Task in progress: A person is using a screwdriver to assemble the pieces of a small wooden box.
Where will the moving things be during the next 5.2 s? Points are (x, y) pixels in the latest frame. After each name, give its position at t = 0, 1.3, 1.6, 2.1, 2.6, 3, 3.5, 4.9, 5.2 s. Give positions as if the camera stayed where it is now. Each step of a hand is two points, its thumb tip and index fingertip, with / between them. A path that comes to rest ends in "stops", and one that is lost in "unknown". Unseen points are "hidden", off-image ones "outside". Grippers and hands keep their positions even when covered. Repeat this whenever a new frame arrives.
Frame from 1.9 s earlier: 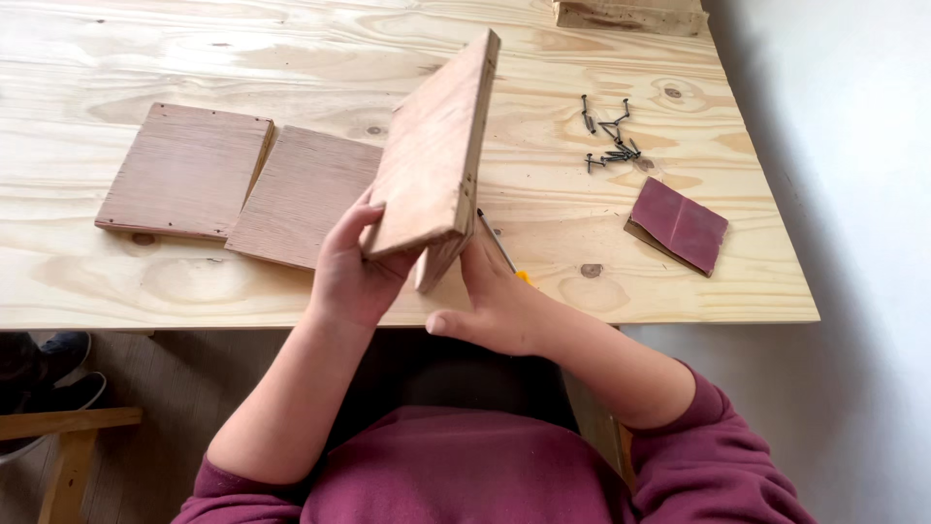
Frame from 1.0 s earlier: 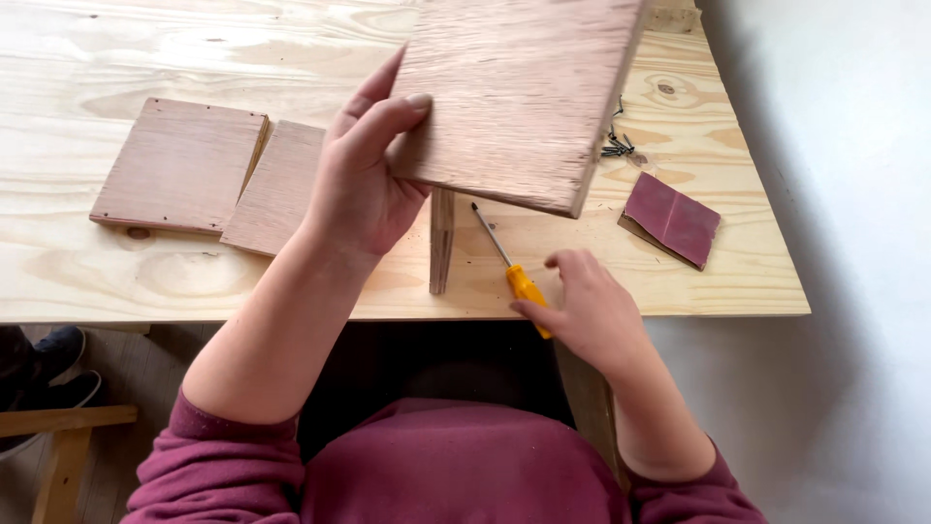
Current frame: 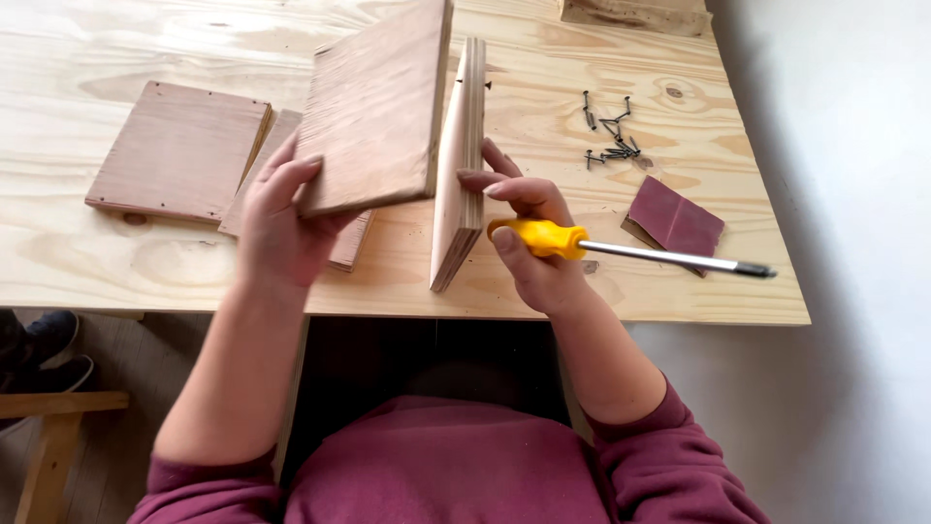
plywood panel with dark grain: (378, 114) (366, 132) (364, 132) (359, 128) (365, 127) (364, 124) (366, 124) (342, 112) (349, 109)
plywood panel with screws in it: (461, 163) (454, 165) (453, 165) (452, 164) (452, 164) (452, 164) (452, 164) (435, 159) (442, 155)
yellow-handled screwdriver: (589, 245) (573, 247) (573, 247) (597, 159) (501, 129) (580, 128) (581, 151) (575, 111) (569, 116)
black screw: (486, 84) (486, 84) (486, 84) (486, 84) (486, 84) (486, 84) (486, 84) (463, 77) (470, 76)
left hand: (317, 159)/(314, 117) (298, 159)/(286, 107) (299, 160)/(287, 109) (291, 153)/(282, 102) (296, 151)/(292, 103) (298, 146)/(293, 100) (298, 145)/(293, 98) (272, 131)/(277, 82) (283, 132)/(288, 78)
right hand: (493, 229)/(490, 196) (482, 231)/(481, 196) (482, 230)/(481, 196) (524, 173)/(531, 150) (518, 188)/(529, 148) (620, 176)/(624, 157) (648, 166)/(630, 163) (612, 134)/(613, 124) (606, 130)/(617, 160)

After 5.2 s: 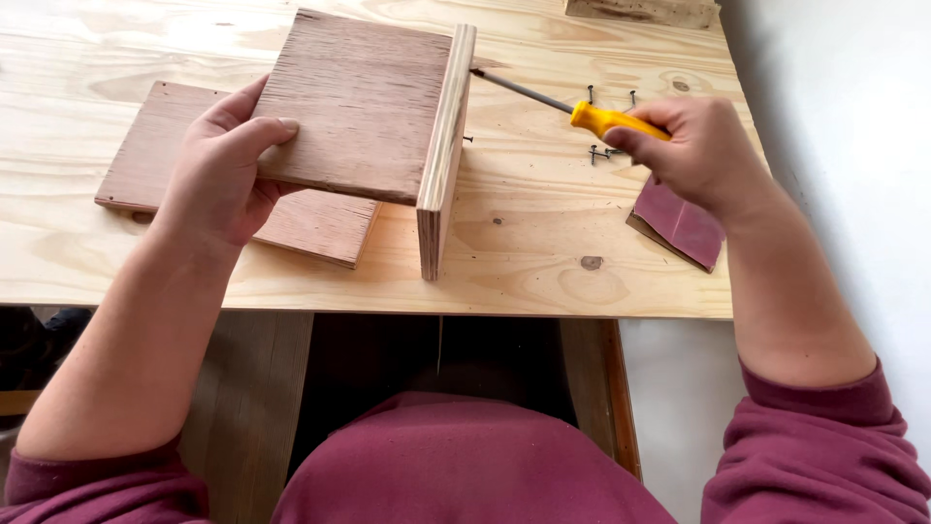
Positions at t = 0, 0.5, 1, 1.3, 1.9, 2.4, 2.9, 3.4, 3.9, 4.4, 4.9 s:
yellow-handled screwdriver: (573, 111) (606, 112) (596, 126) (591, 118) (593, 106) (580, 106) (585, 107) (576, 112) (579, 122) (582, 127) (580, 113)
left hand: (289, 130)/(294, 76) (304, 128)/(308, 77) (304, 128)/(307, 78) (298, 128)/(306, 76) (301, 128)/(311, 78) (292, 126)/(297, 76) (296, 128)/(310, 79) (291, 128)/(305, 78) (299, 125)/(313, 76) stops
right hand: (611, 124)/(623, 154) (620, 152)/(635, 101) (614, 161)/(624, 116) (611, 152)/(626, 107) (620, 144)/(634, 105) (602, 146)/(616, 121) (599, 158)/(650, 88) (595, 143)/(625, 107) (595, 134)/(593, 132) (593, 113)/(609, 155) (578, 161)/(613, 104)

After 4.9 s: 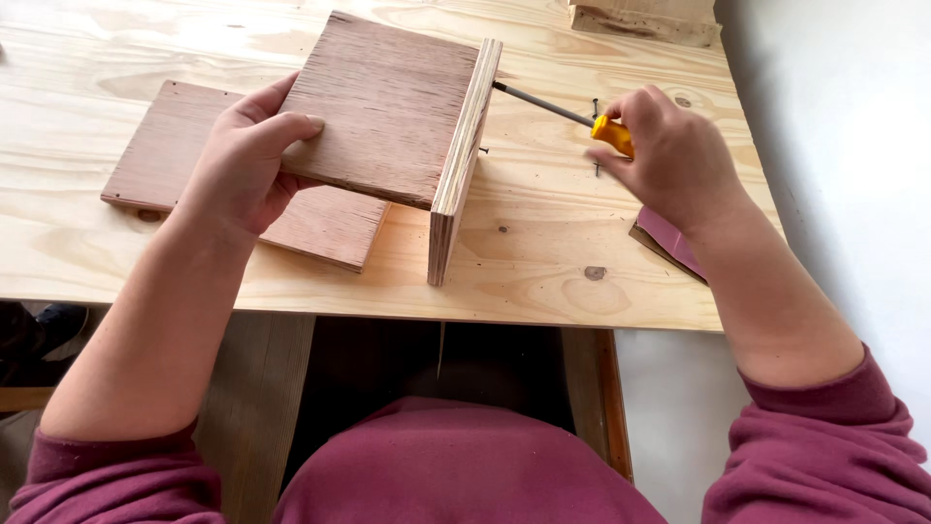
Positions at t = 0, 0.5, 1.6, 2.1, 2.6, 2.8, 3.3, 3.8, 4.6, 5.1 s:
plywood panel with dark grain: (378, 111) (379, 109) (383, 107) (380, 114) (384, 116) (386, 115) (383, 118) (380, 121) (387, 132) (383, 130)
plywood panel with screws in it: (464, 162) (464, 158) (467, 157) (474, 158) (478, 156) (480, 157) (475, 152) (475, 154) (482, 166) (479, 161)
yellow-handled screwdriver: (595, 124) (594, 118) (569, 223) (601, 241) stops
black screw: (607, 166) (607, 166) (607, 166) (601, 159) (604, 148) (567, 179) (505, 192) (497, 181) (513, 185) (509, 186)
left hand: (317, 126)/(331, 77) (314, 127)/(330, 80) (310, 126)/(309, 70) (302, 146)/(302, 72) (307, 151)/(304, 78) (308, 150)/(307, 74) (304, 151)/(304, 75) (305, 156)/(299, 81) (340, 181)/(298, 98) (329, 176)/(292, 98)
right hand: (588, 170)/(625, 116) (594, 138)/(612, 115) (565, 236)/(580, 230) (598, 163)/(606, 179) (610, 153)/(609, 156) (581, 187)/(571, 185) (514, 202)/(511, 188) (498, 191)/(494, 179) (522, 230)/(559, 137) (483, 237)/(502, 167)

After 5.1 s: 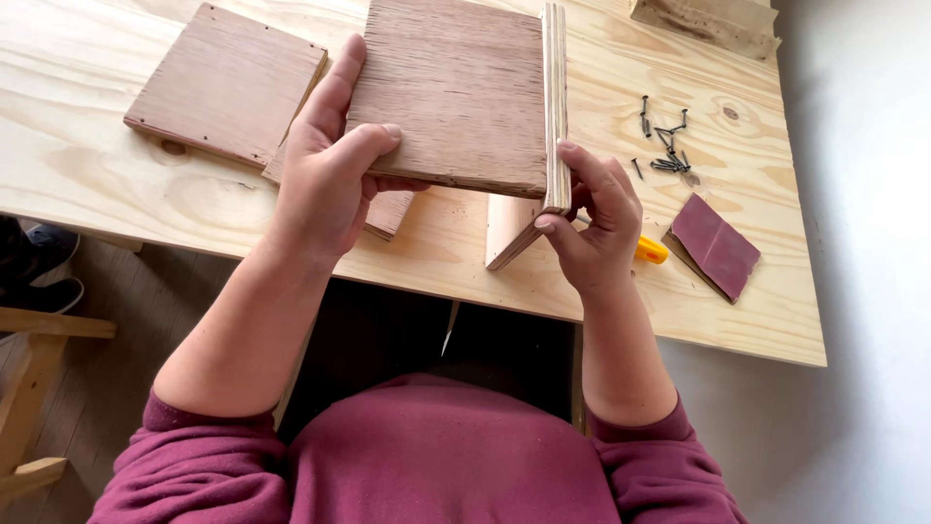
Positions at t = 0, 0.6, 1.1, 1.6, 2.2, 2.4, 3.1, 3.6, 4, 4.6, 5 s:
yellow-handled screwdriver: (642, 247) (604, 227) (648, 263) (653, 258) (650, 248) (640, 242) (682, 224) (682, 223) (680, 226) stops
black screw: (580, 174) (573, 174) (573, 174) (573, 174) (566, 174) (561, 172) (571, 175) stops
left hand: (390, 134)/(357, 42) (389, 128)/(361, 37) (387, 117)/(372, 24) (383, 109)/(379, 18) stops
right hand: (538, 223)/(567, 152) (618, 267)/(634, 223) (657, 291)/(679, 265) (665, 289)/(689, 259) (665, 279)/(678, 245) (663, 262)/(661, 239) (685, 248)/(739, 234) (708, 261)/(712, 223) (693, 262)/(704, 221) (692, 261)/(719, 231) (683, 255)/(718, 227)

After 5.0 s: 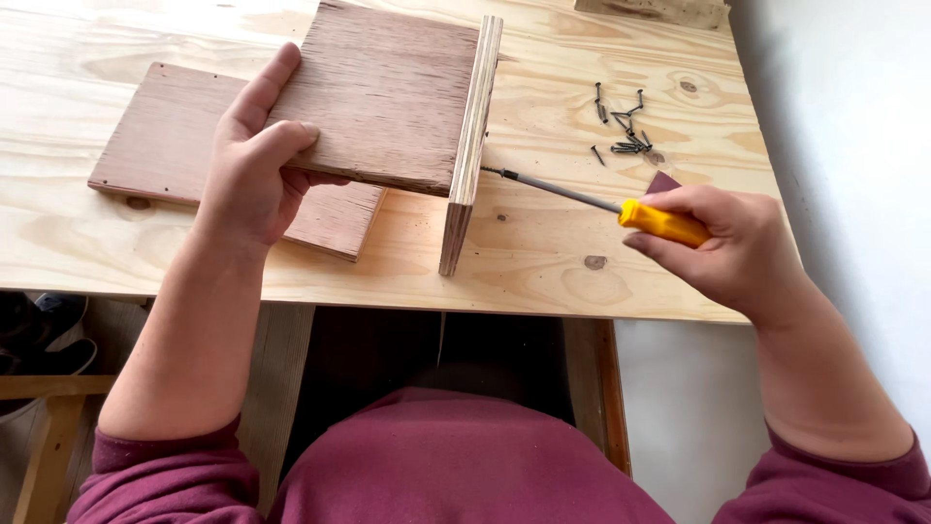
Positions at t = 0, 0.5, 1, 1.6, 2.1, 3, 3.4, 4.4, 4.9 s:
yellow-handled screwdriver: (621, 211) (613, 205) (619, 193) (624, 192) (622, 213) (624, 204) (617, 217) (632, 189) (630, 191)
right hand: (631, 232)/(657, 200) (624, 239)/(635, 220) (619, 227)/(628, 199) (613, 198)/(638, 156) (617, 236)/(651, 251) (633, 217)/(641, 215) (683, 216)/(675, 218) (746, 185)/(711, 190) (753, 189)/(709, 191)

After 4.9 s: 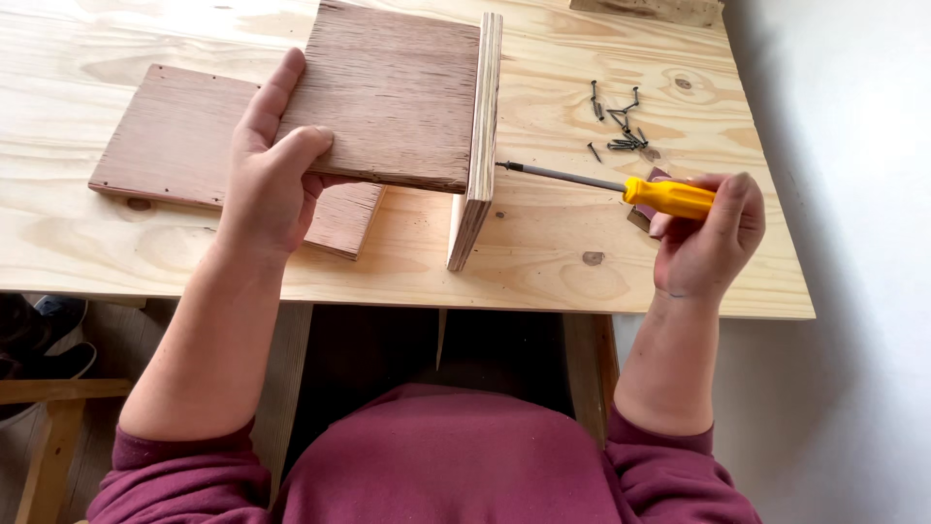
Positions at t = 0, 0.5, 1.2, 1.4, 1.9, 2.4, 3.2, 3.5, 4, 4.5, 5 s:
plywood panel with dark grain: (383, 96) (377, 98) (384, 99) (386, 99) (386, 98) (389, 100) (396, 104) (399, 103) (401, 103) (395, 104) (390, 101)
yellow-handled screwdriver: (626, 188) (621, 191) (613, 213) (614, 215) (613, 215) (614, 216) (557, 214) (558, 197) (557, 198) (548, 196) (623, 176)
right hand: (745, 183)/(702, 187) (650, 217)/(704, 189) (646, 238)/(645, 216) (639, 243)/(645, 220) (635, 235)/(634, 218) (632, 240)/(631, 223) (538, 246)/(527, 219) (541, 238)/(524, 212) (542, 235)/(527, 209) (529, 238)/(517, 210) (629, 205)/(646, 181)

